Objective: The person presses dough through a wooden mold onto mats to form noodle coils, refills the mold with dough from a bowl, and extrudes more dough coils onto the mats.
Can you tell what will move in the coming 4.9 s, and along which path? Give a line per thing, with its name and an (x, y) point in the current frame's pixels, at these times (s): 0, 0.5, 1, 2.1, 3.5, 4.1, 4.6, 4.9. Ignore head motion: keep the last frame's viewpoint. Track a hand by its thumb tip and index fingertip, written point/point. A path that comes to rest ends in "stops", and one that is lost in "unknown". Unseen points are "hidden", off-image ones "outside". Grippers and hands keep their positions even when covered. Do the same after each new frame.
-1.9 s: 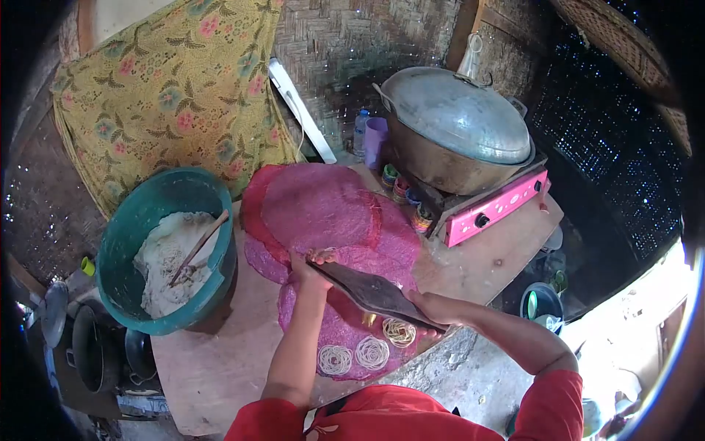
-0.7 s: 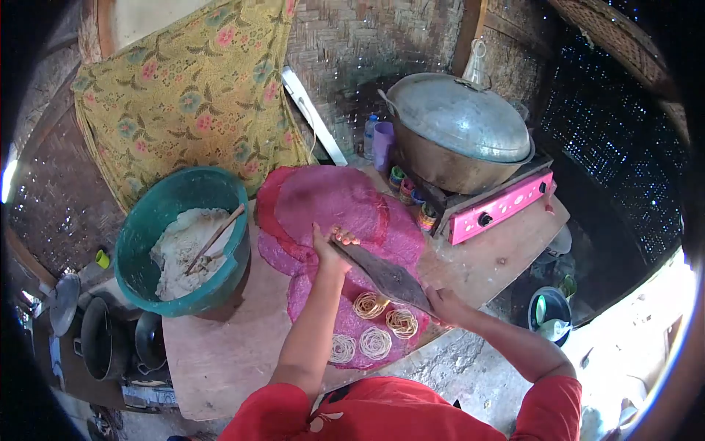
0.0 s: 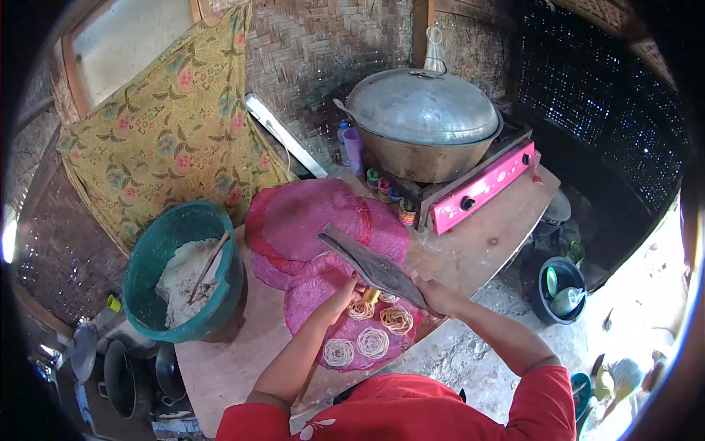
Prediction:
wooden press handle with white plunger: (377, 268) (405, 256) (459, 290) hidden (113, 266) (94, 295) (101, 261) (60, 279)
wooden mold with brass cylinder: (372, 287) (395, 273) (446, 303) hidden (95, 362) (78, 302) (89, 284) (49, 306)
wooden spatula: (209, 266) (209, 266) (209, 266) (209, 266) (209, 266) (185, 264) (154, 247) (173, 277)
left hand: (356, 273)/(372, 289) (355, 280)/(361, 280) (330, 314)/(327, 301) (429, 386)/(439, 354) (104, 354)/(104, 338) (86, 287)/(77, 282) (98, 269)/(83, 266) (56, 285)/(48, 285)
right hand: (414, 274)/(418, 306) (442, 268)/(443, 304) (482, 325)/(465, 350) (331, 308)/(335, 305) (114, 190)/(115, 202) (167, 271)/(169, 267) (135, 255)/(137, 251) (160, 278)/(160, 276)

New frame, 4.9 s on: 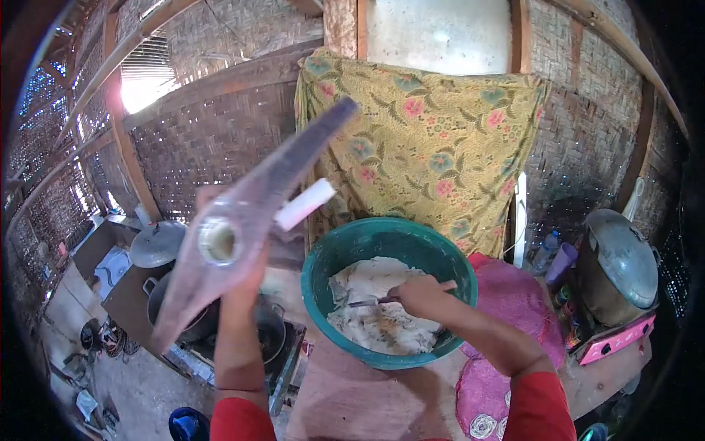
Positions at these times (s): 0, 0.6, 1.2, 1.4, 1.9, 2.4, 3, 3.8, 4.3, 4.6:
wooden press handle with white plunger: (281, 226) (214, 339) (261, 266) (271, 276) (258, 268) (268, 284) (256, 273) (339, 396) (549, 403) (587, 399)
wooden mold with brass cylinder: (220, 239) (195, 309) (344, 282) (372, 269) (352, 253) (345, 231) (346, 254) (187, 267) (455, 415) (517, 425)
wooden spatula: (397, 297) (380, 322) (428, 270) (414, 263) (414, 250) (417, 239) (419, 250) (436, 316) stops
left hand: (264, 226)/(242, 214) (213, 316)/(197, 298) (359, 274)/(352, 257) (383, 268)/(374, 248) (364, 249)/(352, 230) (368, 236)/(355, 217) (356, 253)/(343, 231) (219, 310)/(222, 279) (466, 419)/(466, 400) outside/(537, 416)
right hand: (402, 298)/(396, 294) (369, 330)/(369, 326) (450, 285)/(443, 280) (427, 284)/(424, 269) (452, 276)/(439, 257) (463, 270)/(451, 247) (466, 271)/(453, 247) (406, 371)/(382, 339) (565, 405)/(528, 401) (567, 439)/(591, 390)

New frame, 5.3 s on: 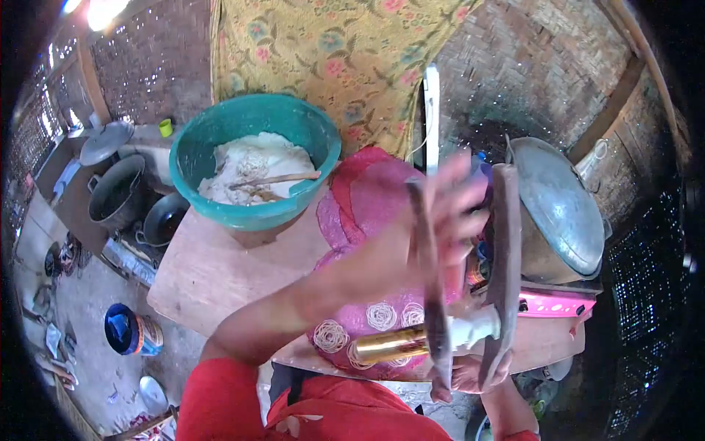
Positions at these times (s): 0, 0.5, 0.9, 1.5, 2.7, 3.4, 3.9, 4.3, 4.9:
wooden press handle with white plunger: (502, 298) (452, 251) (443, 243) (445, 248) (434, 227) (365, 280) (358, 283) (356, 286) (367, 280)
wooden mold with brass cylinder: (432, 331) (432, 266) (426, 256) (429, 263) (416, 243) (355, 297) (350, 304) (348, 304) (364, 301)
left hand: (467, 260)/(458, 172) (394, 182)/(421, 189) (383, 176)/(406, 183) (385, 175)/(411, 185) (362, 142)/(380, 152) (288, 225)/(301, 235) (273, 235)/(285, 241) (269, 234)/(281, 240) (282, 237)/(289, 245)
right hand: (501, 352)/(427, 370) (478, 275)/(452, 302) (468, 270)/(454, 296) (472, 281)/(460, 306) (409, 266)/(408, 264) (403, 289)/(395, 314) (397, 283)/(403, 317) (395, 287)/(404, 319) (396, 269)/(367, 297)

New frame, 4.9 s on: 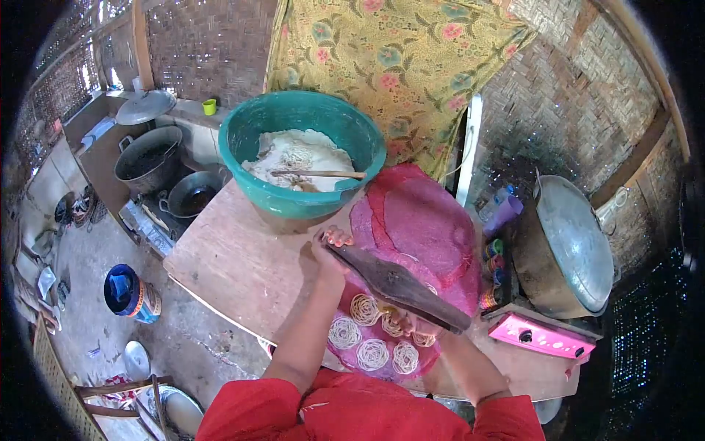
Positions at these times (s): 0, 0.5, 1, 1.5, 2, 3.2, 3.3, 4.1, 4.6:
wooden press handle with white plunger: (392, 282) (371, 265) (351, 275) (347, 266) (358, 278) (367, 271) (396, 269) (413, 262) (424, 283)
wooden mold with brass cylinder: (386, 302) (365, 286) (343, 291) (337, 284) (353, 295) (356, 288) (384, 286) (404, 277) (414, 297)
left hand: (319, 227)/(325, 236) (285, 213)/(290, 222) (268, 229)/(279, 234) (258, 216)/(269, 222) (276, 230)/(282, 242) (277, 210)/(288, 226) (311, 213)/(325, 227) (351, 204)/(355, 213) (367, 223)/(369, 234)
right hand: (422, 277)/(390, 298) (399, 275)/(373, 296) (385, 277)/(387, 308) (388, 268)/(402, 301) (397, 278)/(406, 306) (411, 274)/(405, 308) (432, 271)/(432, 305) (445, 269)/(450, 299) (458, 288)/(446, 316)

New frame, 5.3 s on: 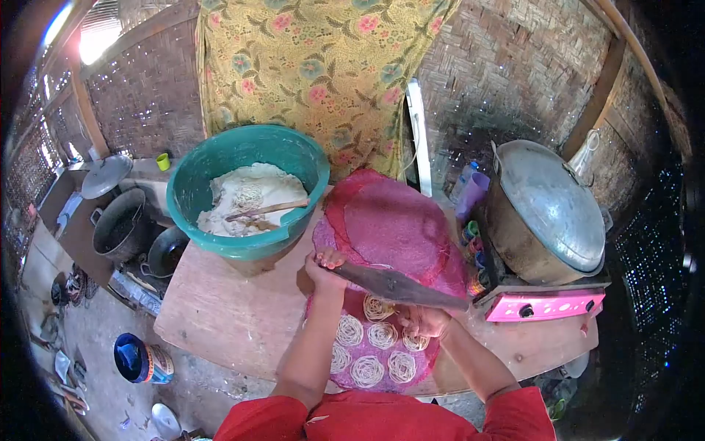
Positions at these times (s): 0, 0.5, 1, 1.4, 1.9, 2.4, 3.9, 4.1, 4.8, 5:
wooden press handle with white plunger: (391, 286) (376, 296) (256, 335) (226, 343) (220, 341) (330, 331) (307, 226) (79, 230) (161, 291) (161, 291)
wooden mold with brass cylinder: (388, 302) (337, 321) (230, 349) (208, 353) (204, 351) (317, 348) (153, 285) (26, 277) (133, 290) (128, 292)
left hand: (313, 249)/(316, 258) (260, 221)/(266, 243) (123, 295)/(170, 337) (135, 296)/(173, 324) (138, 298)/(175, 322) (332, 352)/(318, 323) (179, 282)/(180, 263) (35, 277)/(34, 250) (142, 273)/(136, 266) (134, 268)/(130, 264)
right hand: (410, 294)/(391, 310) (399, 281)/(395, 295) (403, 303)/(401, 299) (400, 303)/(399, 299) (403, 304)/(393, 296) (371, 365)/(368, 349) (415, 179)/(398, 182) (270, 193)/(261, 193) (364, 299)/(361, 290) (368, 293)/(368, 285)

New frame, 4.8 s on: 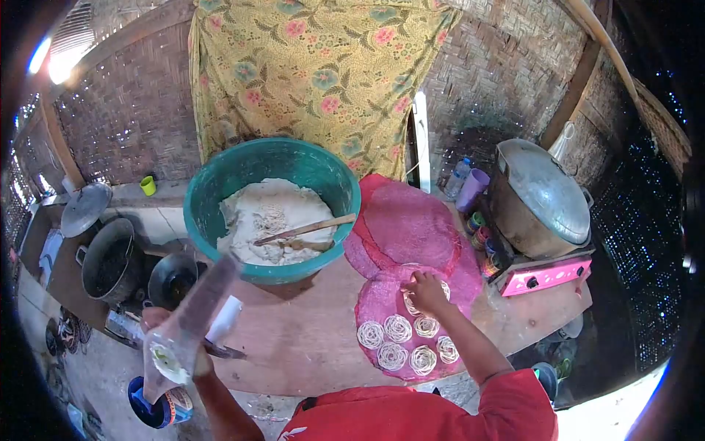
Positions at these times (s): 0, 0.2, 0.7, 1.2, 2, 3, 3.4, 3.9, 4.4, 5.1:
wooden press handle with white plunger: (209, 340) (209, 339) (199, 347) (203, 343) (200, 328) (202, 333) (209, 328) (197, 335) (196, 304) (96, 262)
wooden mold with brass cylinder: (176, 347) (170, 350) (143, 345) (158, 344) (139, 304) (139, 310) (168, 324) (163, 335) (161, 341) (162, 199)
wooden spatula: (305, 229) (305, 229) (305, 229) (305, 229) (305, 229) (305, 229) (305, 229) (269, 198) (265, 211) (306, 179)
left hand: (183, 325)/(169, 318) (171, 322)/(160, 317) (150, 330)/(143, 322) (162, 323)/(155, 318) (157, 290)/(152, 285) (153, 294)/(152, 288) (170, 300)/(162, 296) (167, 307)/(150, 309) (165, 306)/(151, 315) (175, 202)/(166, 174)
right hand: (410, 297)/(404, 289) (413, 291)/(411, 284) (418, 265)/(419, 262) (345, 220)/(338, 207) (414, 301)/(417, 298) (411, 308)/(416, 304) (356, 237)/(355, 230) (275, 190)/(263, 193) (248, 219)/(255, 213) (323, 173)/(317, 174)

